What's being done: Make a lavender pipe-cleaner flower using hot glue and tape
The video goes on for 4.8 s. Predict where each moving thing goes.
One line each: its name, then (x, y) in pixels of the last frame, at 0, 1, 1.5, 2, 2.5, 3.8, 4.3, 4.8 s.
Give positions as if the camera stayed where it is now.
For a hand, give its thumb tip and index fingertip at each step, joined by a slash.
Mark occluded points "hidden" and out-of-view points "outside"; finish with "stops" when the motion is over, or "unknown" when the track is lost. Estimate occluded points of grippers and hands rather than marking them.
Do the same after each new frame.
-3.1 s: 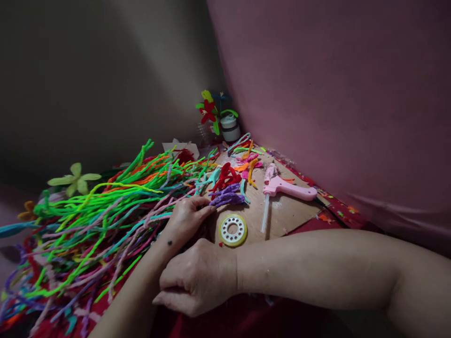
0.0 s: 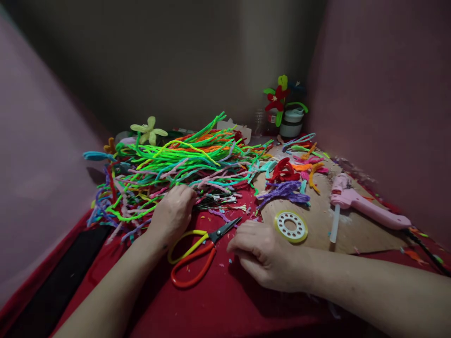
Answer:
white stamen bundle with teal base: hidden (239, 198) (232, 211) (230, 215) (228, 215) (229, 207) stops
dark green wire stem: hidden hidden (245, 205) (249, 203) (250, 203) (258, 197) stops
left hand: (194, 198)/(194, 205) (228, 219)/(226, 223) (235, 215)/(232, 224) (233, 219)/(228, 223) (235, 224)/(229, 223) (233, 226)/(230, 216) (229, 220)/(230, 220) (236, 223)/(240, 228)
right hand: (242, 254)/(230, 260) (242, 200)/(242, 206) (233, 217)/(238, 219) (239, 217)/(240, 212) (239, 215)/(243, 215) (245, 203)/(248, 203) (243, 207)/(243, 208) (242, 207)/(244, 208)

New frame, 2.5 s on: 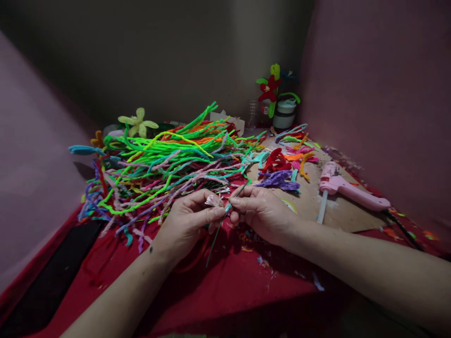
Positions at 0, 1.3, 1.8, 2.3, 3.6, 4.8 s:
white stamen bundle with teal base: (219, 203) (220, 195) (225, 196) (222, 196) (215, 188) (219, 194)
dark green wire stem: (240, 191) (248, 184) (247, 182) (245, 184) (243, 179) hidden
left hand: (226, 211)/(220, 210) (224, 213)/(221, 204) (220, 208)/(222, 208) (227, 211)/(232, 215) (220, 202)/(218, 213) (218, 200)/(221, 201)
right hand: (229, 202)/(234, 202) (235, 191)/(239, 191) (233, 194)/(233, 195) (232, 194)/(235, 195) (234, 194)/(233, 186) (222, 206)/(226, 211)

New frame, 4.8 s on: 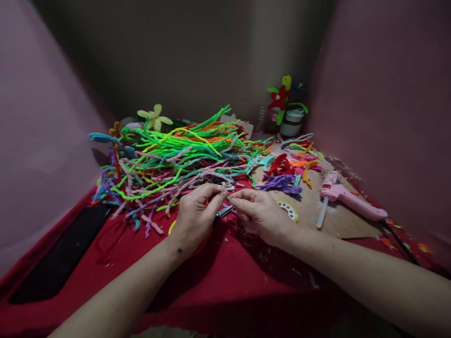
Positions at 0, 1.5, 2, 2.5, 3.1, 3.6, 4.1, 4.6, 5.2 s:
scissors with red and yellow handles: (218, 216) (218, 216) (218, 216) (218, 216) (218, 216) (218, 216) (204, 224) (193, 223) (206, 215)
white stamen bundle with teal base: (227, 189) (237, 185) (235, 182) (236, 186) (236, 183) (235, 184) (239, 182) (244, 179) (239, 183)
left hand: (225, 194)/(228, 196) (241, 189)/(237, 198) (241, 192)/(239, 192) (239, 195)/(236, 196) (232, 191)/(233, 195) (230, 192)/(232, 193) (189, 233)/(192, 236) (191, 241)/(190, 243) (193, 225)/(195, 233)
right hand: (229, 199)/(232, 204) (239, 198)/(245, 203) (240, 192)/(245, 199) (238, 194)/(247, 201) (240, 196)/(246, 198) (240, 199)/(245, 199) (243, 193)/(245, 198) (244, 190)/(244, 193) (246, 200)/(254, 202)

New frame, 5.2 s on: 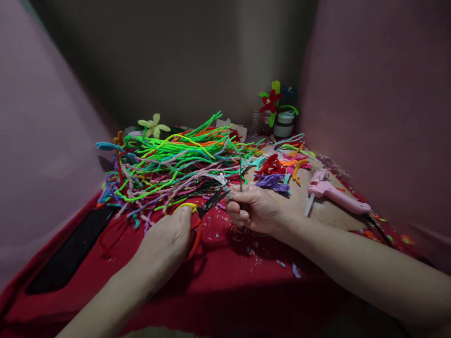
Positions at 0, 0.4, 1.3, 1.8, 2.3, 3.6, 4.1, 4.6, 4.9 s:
scissors with red and yellow handles: (199, 214) (202, 213) (194, 213) hidden hidden hidden (168, 215) stops
white stamen bundle with teal base: (223, 182) (225, 181) (226, 184) (222, 185) (216, 187) (217, 167) (216, 168) stops
dark green wire stem: (241, 177) (243, 174) (244, 175) (243, 177) (240, 183) (226, 185) (225, 186) stops
left hand: (186, 223)/(188, 230) (186, 226)/(190, 226) (183, 223)/(182, 224) (227, 196)/(222, 197) (222, 190)/(219, 197) (221, 177)/(219, 176) (222, 178)/(219, 176) (225, 179)/(220, 178) (225, 179)/(223, 179)
right hand: (230, 197)/(238, 199) (226, 196)/(232, 199) (226, 194)/(232, 199) (222, 197)/(229, 203) (222, 195)/(228, 204) (223, 193)/(221, 205) (222, 193)/(221, 206) (220, 195)/(219, 208) (220, 196)/(220, 210)

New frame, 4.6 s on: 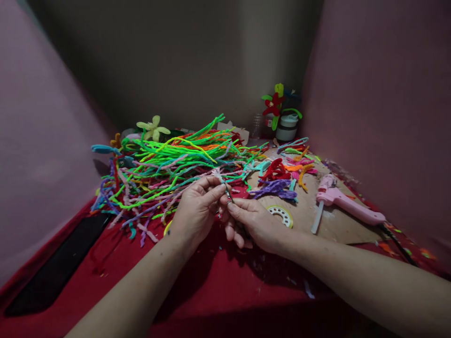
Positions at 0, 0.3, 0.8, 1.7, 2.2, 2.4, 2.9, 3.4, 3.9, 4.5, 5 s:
yellow tape roll with white core: (280, 217) (280, 217) (280, 217) (280, 217) (280, 217) (280, 217) (280, 217) (280, 217) (274, 218) (261, 195) (246, 198)
white stamen bundle with teal base: (218, 177) (218, 177) (220, 179) (235, 188) (235, 192) (234, 191) (239, 188) (243, 187) (239, 190) (227, 180) (210, 170)
dark green wire stem: (230, 196) (229, 197) (230, 200) (221, 229) (213, 232) hidden hidden hidden hidden (220, 208) (209, 202)
left hand: (231, 187)/(225, 185) (230, 187)/(228, 187) (231, 188)/(231, 190) (240, 201)/(242, 207) (239, 204)/(239, 210) (241, 201)/(240, 211) (236, 200)/(240, 206) (235, 198)/(239, 203) (236, 201)/(235, 210) (228, 190)/(235, 194) (216, 182)/(224, 181)
right hand: (225, 204)/(224, 218) (225, 205)/(224, 220) (224, 205)/(226, 224) (238, 190)/(236, 191) (235, 189)/(238, 195) (235, 188)/(238, 195) (236, 189)/(239, 195) (250, 187)/(251, 185) (275, 227)/(267, 212) (257, 204)/(253, 184) (231, 191)/(226, 186)

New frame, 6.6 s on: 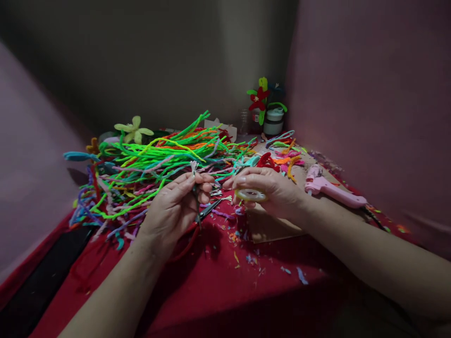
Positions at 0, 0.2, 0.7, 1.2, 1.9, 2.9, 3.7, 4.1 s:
white stamen bundle with teal base: (194, 169) (206, 174) (205, 175) (207, 175) (205, 176) (228, 182) (228, 186) (227, 185)
left hand: (197, 180)/(204, 181) (209, 186)/(217, 186) (208, 186)/(217, 186) (208, 188)/(218, 187) (210, 188)/(214, 191) (232, 195)/(236, 199) (227, 200)/(232, 208) (223, 197)/(227, 207)
right hand: (237, 184)/(235, 188) (232, 189)/(232, 194) (233, 188)/(230, 192) (236, 187)/(234, 189) (235, 194)/(230, 200) (232, 190)/(233, 200) (229, 193)/(234, 205) (226, 195)/(228, 201)

